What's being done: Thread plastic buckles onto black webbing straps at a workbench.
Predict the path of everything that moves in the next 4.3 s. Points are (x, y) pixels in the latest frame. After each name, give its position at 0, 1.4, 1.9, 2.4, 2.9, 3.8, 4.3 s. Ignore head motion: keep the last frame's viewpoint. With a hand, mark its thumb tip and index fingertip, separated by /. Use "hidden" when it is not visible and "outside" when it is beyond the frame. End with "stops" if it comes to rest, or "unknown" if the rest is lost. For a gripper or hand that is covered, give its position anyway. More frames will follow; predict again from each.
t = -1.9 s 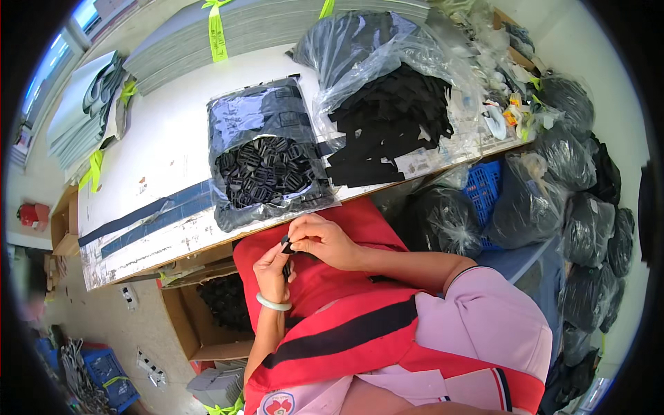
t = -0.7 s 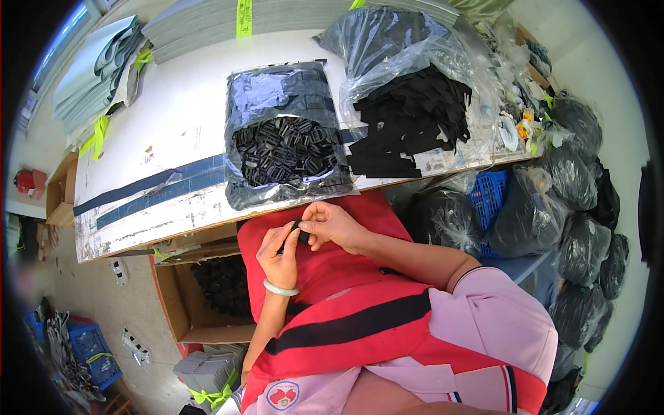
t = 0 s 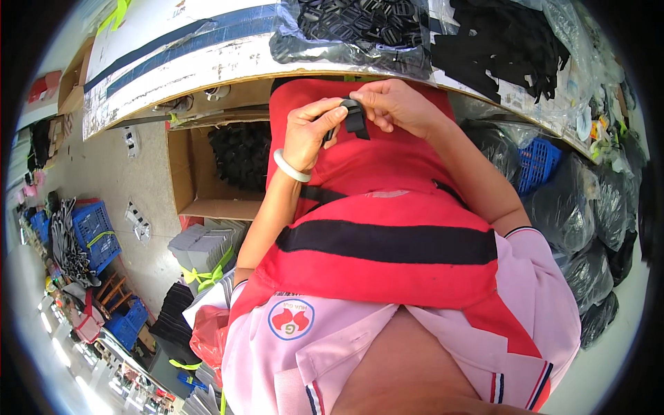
black webbing strap: (357, 120) (343, 117) (342, 114) (343, 121) (342, 123) hidden hidden
black plastic buckle: (350, 105) (340, 112) (341, 111) (336, 110) (336, 112) hidden hidden
handful of black plastic buckles: (329, 134) (325, 138) (327, 140) (323, 140) (323, 141) (299, 179) (326, 160)
left hand: (342, 111)/(346, 103) (326, 112)/(336, 114) (327, 114)/(335, 117) (325, 114)/(331, 121) (323, 114)/(329, 119) (287, 149)/(308, 142) (341, 135)/(349, 131)
right hand: (358, 97)/(361, 109) (357, 138)/(352, 125) (356, 130)/(353, 126) (361, 128)/(355, 129) (359, 134)/(355, 138) (328, 162)/(321, 155) (362, 126)/(362, 136)

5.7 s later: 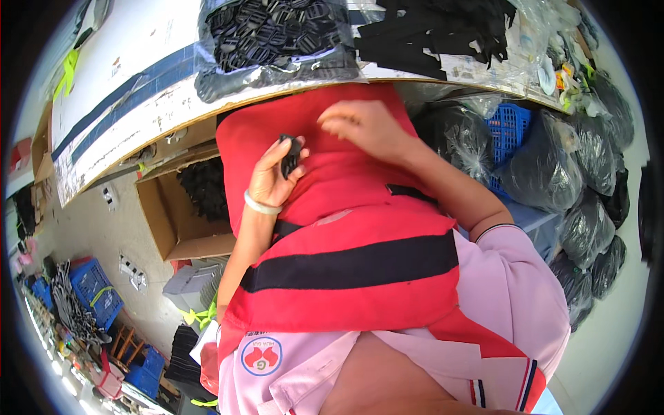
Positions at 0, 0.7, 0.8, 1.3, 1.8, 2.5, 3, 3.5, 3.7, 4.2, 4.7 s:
handful of black plastic buckles: (287, 166) (296, 172) (296, 172) (312, 157) (277, 149) (286, 164) (274, 151) (236, 180) (223, 191) (194, 216) (276, 180)
black plastic buckle: (290, 145) (304, 145) (304, 146) (332, 124) (292, 118) (293, 132) (295, 126) (304, 150) (304, 154) (221, 184) hidden
black webbing strap: hidden hidden (484, 33) (329, 118) (330, 146) (315, 146) (312, 141) (297, 151) (298, 153) (228, 186) hidden
left hand: (284, 141)/(291, 138) (300, 145)/(308, 154) (300, 146)/(307, 154) (329, 130)/(335, 129) (295, 129)/(299, 121) (286, 133)/(297, 138) (293, 134)/(295, 129) (297, 161)/(297, 153) (297, 163)/(298, 155) (209, 210)/(197, 190) (292, 179)/(281, 138)
right hand: (331, 126)/(326, 123) (470, 29)/(473, 26) (488, 27)/(493, 24) (329, 97)/(328, 88) (308, 128)/(314, 136) (300, 124)/(295, 119) (310, 131)/(317, 136) (304, 141)/(305, 143) (304, 135)/(307, 134) (292, 166)/(284, 151) (295, 172)/(299, 173)

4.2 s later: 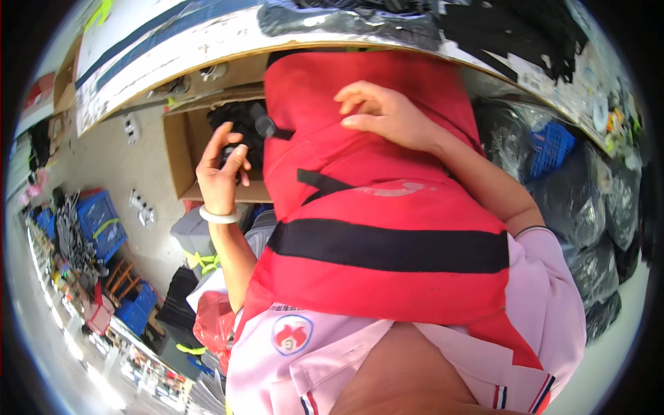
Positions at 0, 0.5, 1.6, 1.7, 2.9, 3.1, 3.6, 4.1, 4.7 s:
handful of black plastic buckles: (227, 156) (328, 134) (326, 114) (328, 112) (336, 123) (344, 122) (336, 117) (268, 151) (216, 183)
black plastic buckle: hidden (345, 123) (343, 101) (346, 100) (365, 91) (363, 88) (362, 87) (372, 118) hidden
black webbing strap: hidden hidden (471, 64) (472, 66) (384, 115) (375, 89) (368, 104) (366, 111) hidden
left hand: (246, 152)/(237, 128) (347, 137)/(344, 91) (343, 108)/(343, 99) (349, 107)/(349, 100) (350, 96)/(359, 93) (353, 91)/(359, 88) (352, 95)/(353, 85) (360, 122)/(366, 114) (214, 160)/(214, 148)
right hand: (350, 122)/(344, 105) (352, 130)/(354, 132) (475, 69)/(481, 63) (474, 70)/(480, 64) (376, 91)/(369, 87) (385, 85)/(384, 84) (372, 95)/(378, 106) (375, 92)/(372, 90) (449, 39)/(446, 36)

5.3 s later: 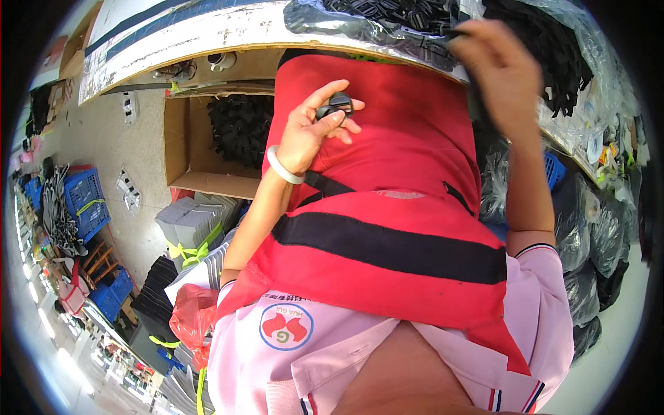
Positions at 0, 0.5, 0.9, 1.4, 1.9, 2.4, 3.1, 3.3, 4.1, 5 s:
black plastic buckle: (341, 104) (356, 93) (348, 97) (355, 98) (362, 98) (360, 98) (374, 116) (375, 120) (364, 130) hidden
black webbing strap: (472, 78) (390, 123) (390, 135) (396, 136) (392, 128) (375, 101) (369, 125) (368, 128) (363, 133) hidden
black plastic buckle: hidden (336, 109) (327, 105) (338, 112) (343, 116) (347, 119) hidden hidden hidden (298, 112)
left hand: (345, 111)/(349, 84) (358, 103)/(357, 90) (355, 102)/(349, 96) (362, 106)/(362, 101) (361, 114)/(365, 102) (355, 94)/(362, 94) (362, 121)/(370, 111) (362, 125)/(370, 116) (350, 141)/(361, 135) (304, 115)/(308, 104)
right hand: (460, 52)/(458, 37) (374, 93)/(366, 94) (367, 103)/(365, 110) (369, 100)/(370, 110) (374, 92)/(367, 96) (382, 95)/(380, 95) (378, 108)/(377, 115) (378, 112)/(378, 117) (371, 112)/(368, 107) (503, 54)/(502, 44)

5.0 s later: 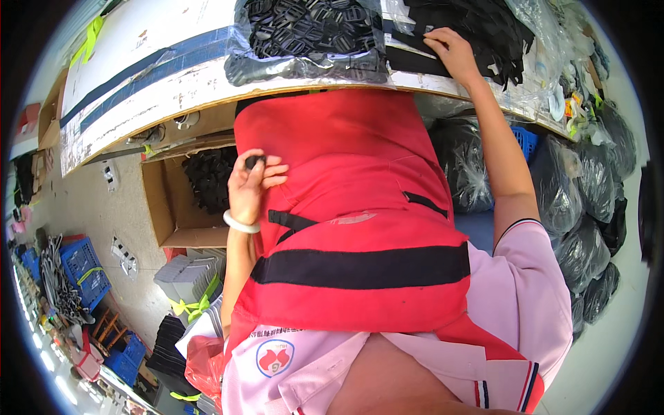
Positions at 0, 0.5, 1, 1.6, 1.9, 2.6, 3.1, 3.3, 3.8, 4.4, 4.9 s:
black plastic buckle: (254, 162) (282, 134) (274, 136) (279, 134) (286, 136) (296, 139) (294, 133) (292, 134) (305, 155) hidden hidden
black webbing strap: (413, 41) (321, 100) (326, 147) (325, 159) (328, 159) (316, 156) (307, 150) (302, 149) (303, 164) hidden hidden
left hand: (260, 163)/(261, 152) (290, 137)/(287, 133) (281, 139)/(278, 141) (286, 141)/(282, 133) (290, 147)/(292, 140) (284, 138)/(293, 135) (290, 141)/(289, 130) (290, 144)/(289, 133) (297, 166)/(297, 155) (224, 198)/(213, 178) (306, 59)/(305, 25)
right hand: (427, 44)/(424, 35) (333, 95)/(331, 92) (302, 128)/(303, 133) (298, 142)/(300, 148) (301, 139)/(301, 146) (300, 131)/(297, 125) (305, 140)/(312, 148) (303, 132)/(307, 141) (307, 140)/(309, 141) (299, 180)/(295, 171) (328, 170)/(324, 165)

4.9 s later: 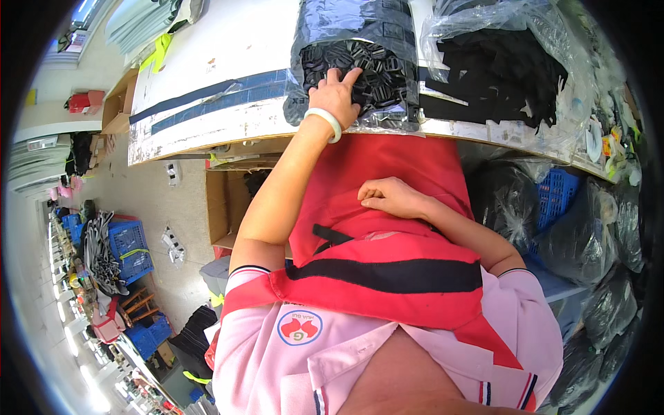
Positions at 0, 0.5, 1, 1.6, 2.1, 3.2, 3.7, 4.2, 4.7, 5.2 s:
handful of black plastic buckles: hidden (320, 72) (338, 139) (345, 186) (345, 191) (345, 180) (339, 176) (344, 187) stops
black plastic buckle: hidden hidden (358, 132) (371, 162) (362, 167) (361, 147) (360, 154) (353, 159) stops
black webbing strap: hidden hidden hidden hidden hidden (394, 184) (386, 178) (379, 185) (365, 172) (364, 175)
left hand: (354, 103)/(353, 72) (329, 58)/(327, 55) (348, 122)/(352, 116) (347, 165)/(357, 161) (352, 171)/(358, 170) (359, 162)/(358, 154) (354, 165)/(353, 157) (347, 165)/(358, 162) (352, 162)/(351, 155) (351, 166)/(348, 158)
right hand: (366, 204)/(364, 200) (363, 201)/(361, 198) (370, 122)/(364, 136) (381, 159)/(377, 168) (433, 115)/(432, 112) (375, 157)/(374, 167) (370, 146)/(362, 153) (361, 164)/(357, 157) (366, 166)/(370, 166) (364, 166)/(370, 168)

